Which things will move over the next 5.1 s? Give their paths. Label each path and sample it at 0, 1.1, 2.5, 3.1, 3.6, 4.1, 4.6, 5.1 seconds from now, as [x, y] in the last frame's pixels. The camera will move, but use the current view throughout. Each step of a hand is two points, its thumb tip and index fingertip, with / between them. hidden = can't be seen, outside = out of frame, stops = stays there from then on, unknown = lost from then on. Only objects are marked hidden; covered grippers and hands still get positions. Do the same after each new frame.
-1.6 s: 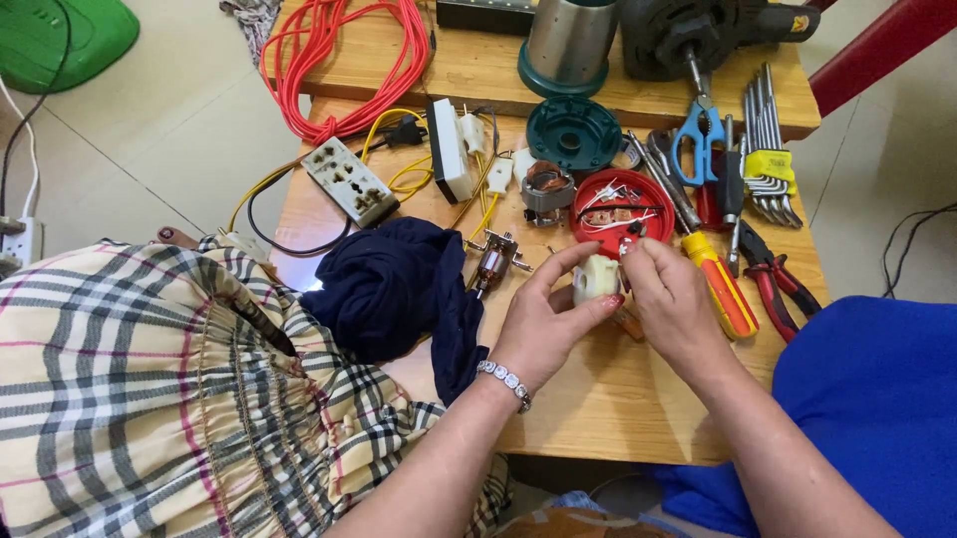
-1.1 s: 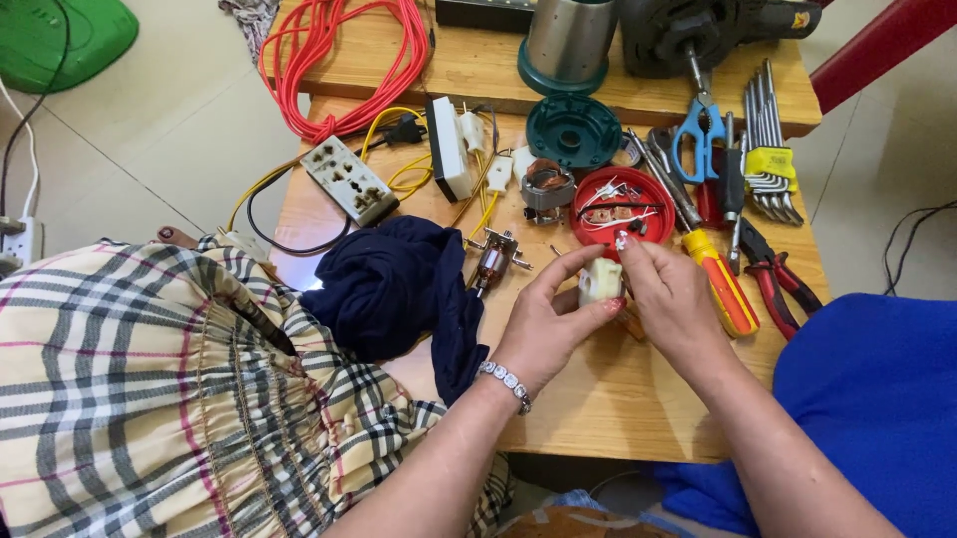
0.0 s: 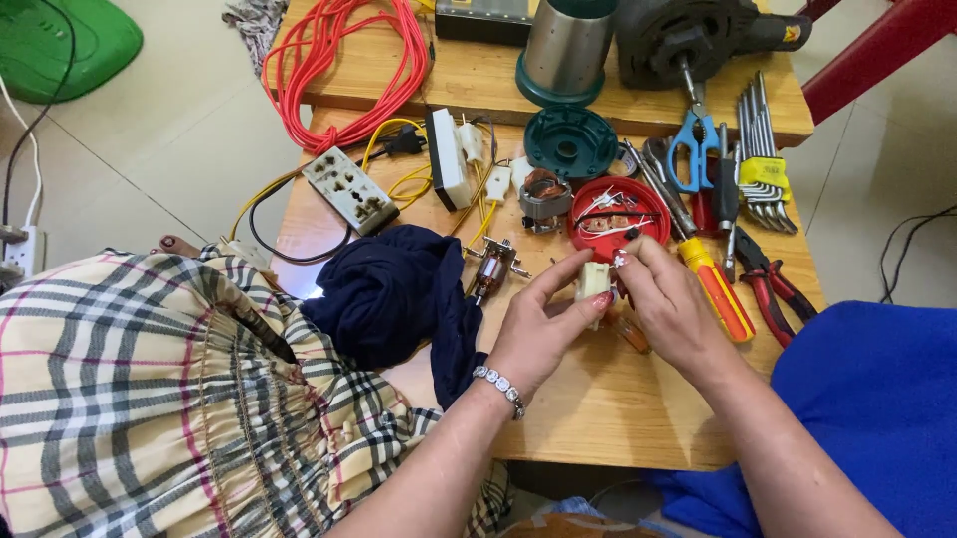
cream plastic motor housing: [594, 284] [596, 285] [593, 288] [572, 292] [579, 290] stops
left hand: [608, 301]/[589, 251] [610, 304]/[593, 252] [609, 303]/[590, 258] [548, 274]/[560, 265] [554, 273]/[570, 262] stops
right hand: [618, 258]/[608, 275] [624, 251]/[616, 292] [614, 262]/[611, 286] [631, 235]/[632, 236] [624, 233]/[622, 217] stops

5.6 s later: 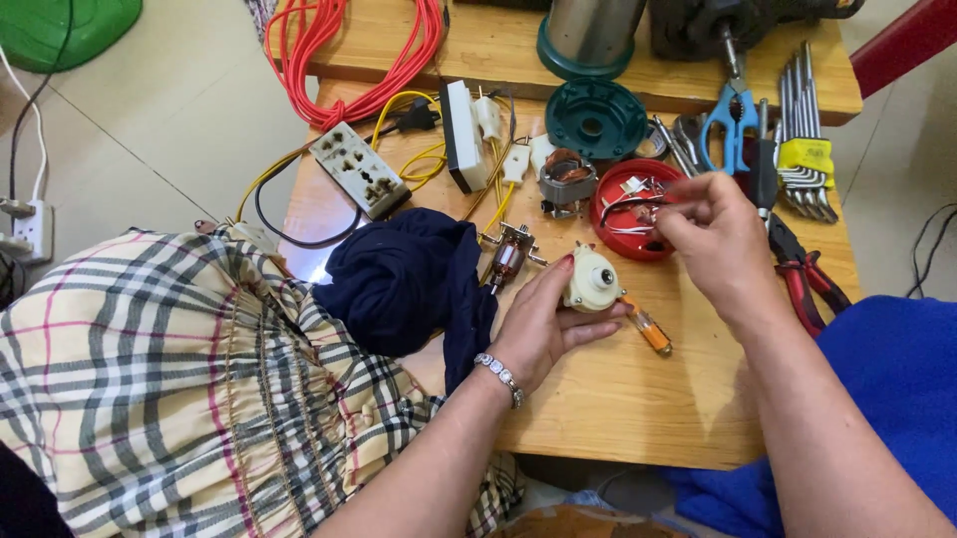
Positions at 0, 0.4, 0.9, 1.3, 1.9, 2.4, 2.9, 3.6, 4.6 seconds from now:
left hand: [567, 262]/[583, 257] [569, 263]/[581, 253] [588, 267]/[588, 250] [597, 277]/[593, 251] [601, 281]/[594, 252] [601, 284]/[592, 253] [618, 297]/[596, 248] [620, 312]/[595, 251] [614, 307]/[590, 243]
right hand: [669, 223]/[673, 196] [652, 227]/[653, 203] [620, 266]/[622, 251] [616, 262]/[618, 254] [613, 262]/[622, 259] [626, 255]/[629, 260] [623, 256]/[631, 265] [626, 255]/[632, 267] [618, 254]/[615, 268]

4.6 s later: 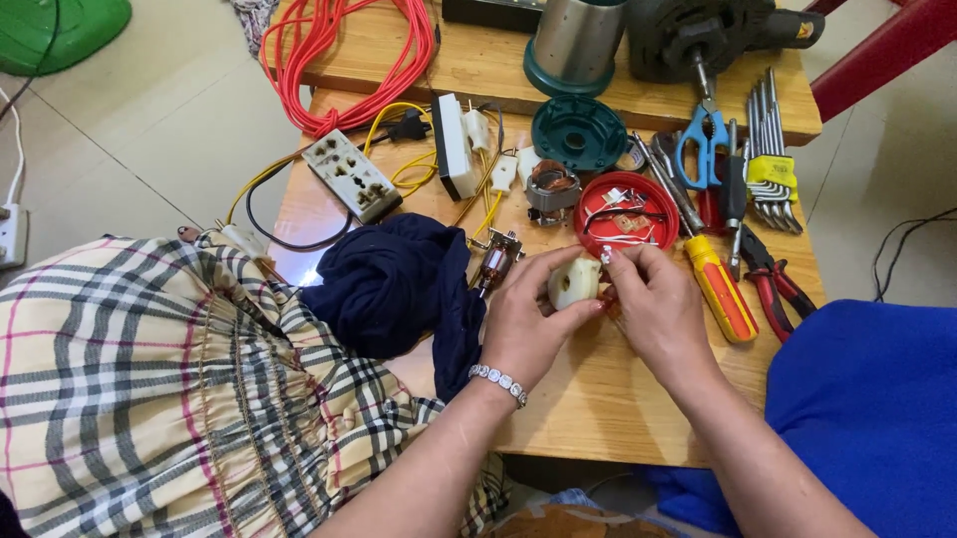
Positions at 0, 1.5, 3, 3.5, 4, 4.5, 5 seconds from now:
cream plastic motor housing: [576, 284] [584, 281] [570, 284] [546, 276] [554, 279] [567, 279] [575, 281]
tiny metal part: hidden hidden hidden [624, 269] [616, 266] [610, 254] [591, 259]
left hand: [603, 308]/[579, 244] [595, 303]/[577, 251] [549, 260]/[566, 251] [513, 246]/[545, 256] [525, 252]/[553, 253] [547, 254]/[562, 250] [566, 264]/[581, 243]
right hand: [607, 256]/[603, 269] [615, 269]/[608, 264] [627, 269]/[628, 258] [635, 275]/[627, 263] [627, 274]/[624, 265] [621, 262]/[620, 252] [603, 264]/[600, 254]

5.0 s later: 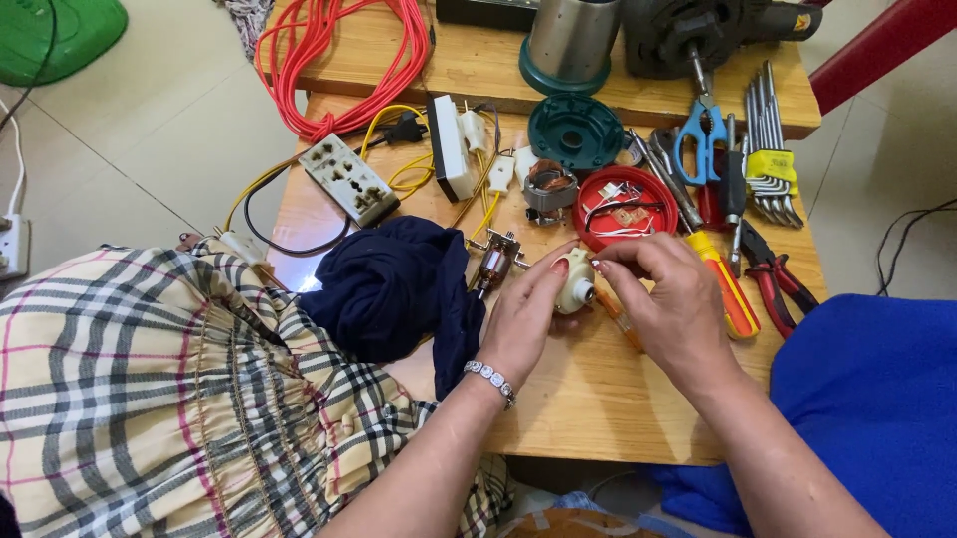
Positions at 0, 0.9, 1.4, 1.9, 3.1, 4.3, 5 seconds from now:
cream plastic motor housing: [576, 282] [582, 281] [586, 280] [587, 280] [584, 284] [576, 297] [573, 305]
left hand: [566, 266]/[581, 244] [584, 285]/[585, 250] [597, 296]/[583, 253] [597, 293]/[582, 252] [601, 313]/[579, 249] [582, 282]/[589, 258] [590, 324]/[577, 271]
right hand: [603, 265]/[600, 255] [612, 265]/[608, 258] [610, 265]/[608, 258] [611, 264]/[607, 256] [610, 260]/[600, 276] [618, 264]/[609, 270] [712, 254]/[738, 240]

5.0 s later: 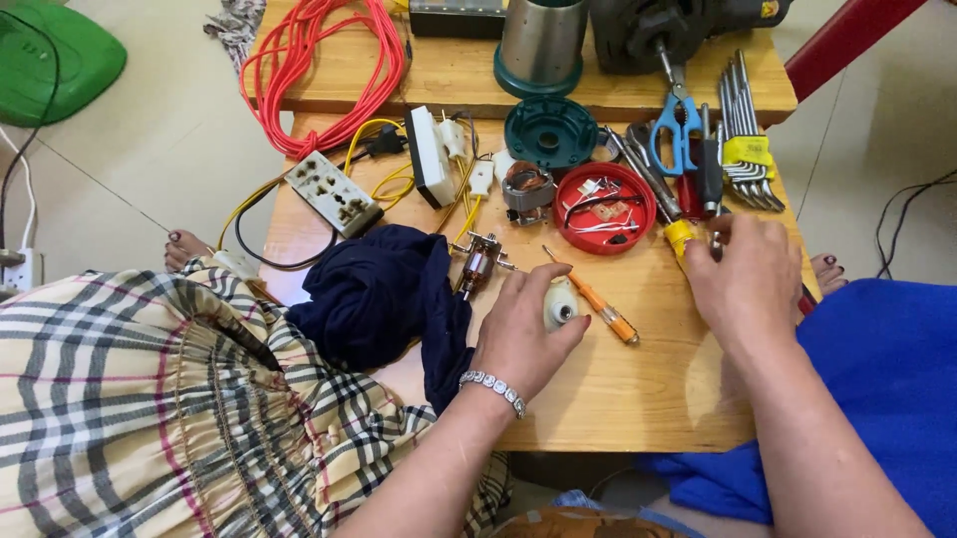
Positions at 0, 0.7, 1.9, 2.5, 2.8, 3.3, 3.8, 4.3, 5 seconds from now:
left hand: [579, 323]/[563, 271] [577, 318]/[550, 273] [570, 318]/[532, 283] [566, 326]/[536, 289] [578, 297]/[574, 261] [587, 264]/[585, 249] [601, 228]/[601, 224] [615, 235]/[610, 229] [617, 244]/[612, 237]
right hand: [698, 246]/[723, 230] [716, 238]/[712, 234] [719, 230]/[727, 238] [684, 241]/[691, 245] [627, 251]/[624, 242] [598, 261]/[596, 252] [680, 169]/[681, 168] [652, 180]/[638, 173] [656, 189]/[652, 182]

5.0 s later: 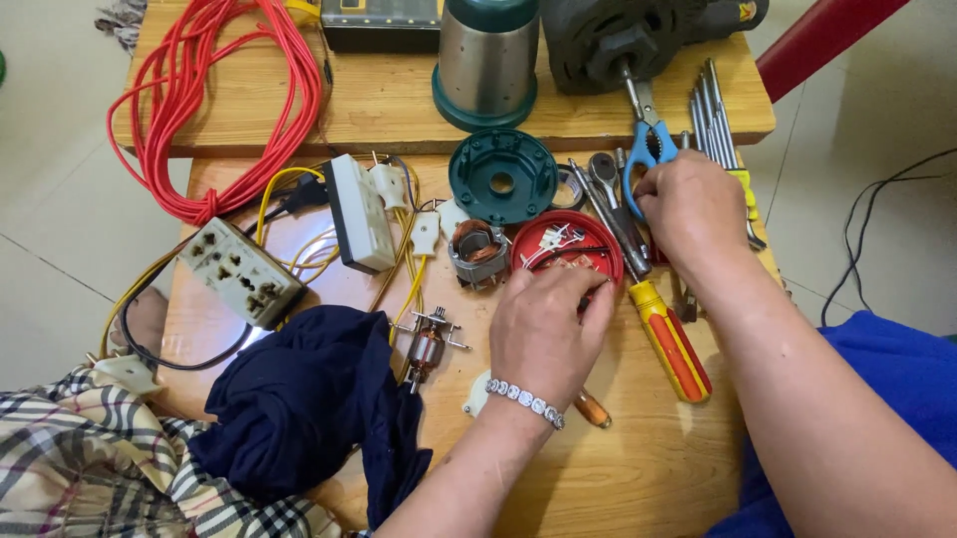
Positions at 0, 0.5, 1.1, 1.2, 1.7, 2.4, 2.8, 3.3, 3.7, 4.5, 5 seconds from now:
cream plastic motor housing: [478, 395] [478, 395] [478, 395] [478, 395] [478, 395] [478, 395] [478, 395] [478, 395] [478, 395] [478, 395] [522, 397]
left hand: [608, 292]/[602, 283] [605, 288]/[601, 279] [596, 287]/[591, 280] [595, 288]/[591, 281] [594, 287]/[589, 278] [563, 322]/[561, 314] [542, 389]/[539, 377] [525, 397]/[531, 382] [518, 401]/[526, 385] [516, 397]/[523, 377] [551, 448]/[496, 370]
right hand: [648, 202]/[643, 192] [652, 204]/[645, 193] [666, 205]/[657, 191] [666, 207]/[658, 192] [661, 199]/[654, 192] [622, 258]/[623, 250] [602, 339]/[599, 316] [548, 395]/[550, 377] [554, 409]/[544, 392] [552, 400]/[542, 387] [566, 381]/[562, 366]

